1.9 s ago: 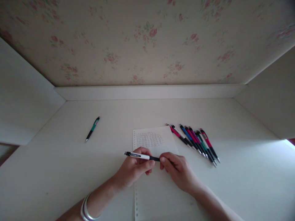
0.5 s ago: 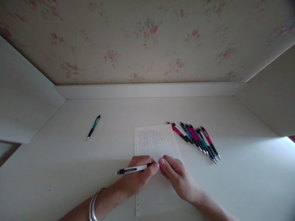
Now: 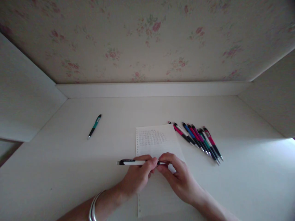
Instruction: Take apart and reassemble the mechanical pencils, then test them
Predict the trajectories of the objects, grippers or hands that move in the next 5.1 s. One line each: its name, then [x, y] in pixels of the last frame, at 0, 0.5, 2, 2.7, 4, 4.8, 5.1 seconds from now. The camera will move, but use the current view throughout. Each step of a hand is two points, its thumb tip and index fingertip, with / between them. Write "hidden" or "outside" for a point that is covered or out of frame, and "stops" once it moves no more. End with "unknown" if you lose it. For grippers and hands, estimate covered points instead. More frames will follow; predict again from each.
white and black pen barrel: [138, 163] [139, 163] [158, 166] [158, 169] [160, 167] [163, 168] [163, 167]
black rubber pen grip: [160, 163] [159, 160] [152, 152] [167, 155] [168, 148] stops
black pen front tube: hidden hidden hidden [161, 164] [169, 160] stops
left hand: [156, 157]/[149, 173] [156, 156]/[152, 170] [157, 171]/[161, 151] [162, 171]/[160, 165] [165, 170]/[161, 170] [163, 166]/[161, 182] [162, 166]/[162, 181]
right hand: [159, 166]/[157, 163] [162, 164]/[158, 155] [168, 152]/[165, 153] [167, 155]/[168, 167] [165, 158]/[165, 171] [167, 160]/[166, 158] [168, 162]/[168, 147]

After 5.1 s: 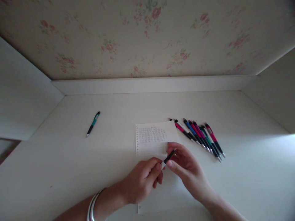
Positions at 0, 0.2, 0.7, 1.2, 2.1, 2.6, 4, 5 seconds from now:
white and black pen barrel: [163, 165] [162, 165] [163, 165] [163, 165] [163, 166] [163, 167] [159, 165] [149, 172]
black pen front tube: [170, 157] [169, 156] [170, 157] [171, 157] [170, 158] [170, 158] [165, 155] [176, 157]
right hand: [168, 160]/[169, 144] [170, 156]/[168, 143] [172, 158]/[172, 140] [172, 159]/[173, 147] [171, 158]/[174, 144] [171, 158]/[174, 147] [163, 159]/[162, 160] [174, 159]/[172, 154]

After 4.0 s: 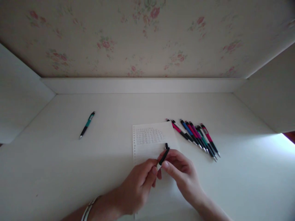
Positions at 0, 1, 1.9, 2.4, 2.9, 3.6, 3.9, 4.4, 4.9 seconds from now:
white and black pen barrel: [158, 167] [147, 175] hidden hidden hidden hidden hidden hidden hidden
black pen front tube: [164, 157] [177, 165] [169, 150] stops
thin pen refill: hidden [161, 166] [160, 160] [160, 159] [161, 162] [161, 161] [159, 158] [178, 149] [174, 149]
left hand: [158, 167]/[161, 178] [161, 169]/[160, 177] [159, 165]/[158, 173] [158, 164]/[157, 174] [161, 167]/[156, 181] [161, 166]/[156, 181] [159, 164]/[158, 176] [161, 165]/[159, 175] [156, 161]/[159, 167]
right hand: [162, 162]/[161, 162] [173, 161]/[171, 156] [168, 149]/[169, 149] [171, 148]/[171, 154] [166, 158]/[163, 164] [171, 146]/[173, 155] [169, 161]/[163, 159] [182, 151]/[175, 146] [170, 145]/[171, 154]

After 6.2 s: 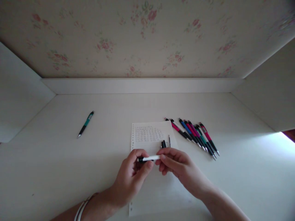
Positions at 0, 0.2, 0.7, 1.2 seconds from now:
white and black pen barrel: [150, 158] [149, 157] [151, 151] [149, 152]
left hand: [151, 161]/[147, 160] [147, 160]/[145, 157] [154, 164]/[158, 162] [155, 166]/[157, 167]
right hand: [160, 155]/[157, 158] [160, 156]/[156, 157] [162, 152]/[158, 154] [163, 151]/[160, 153]

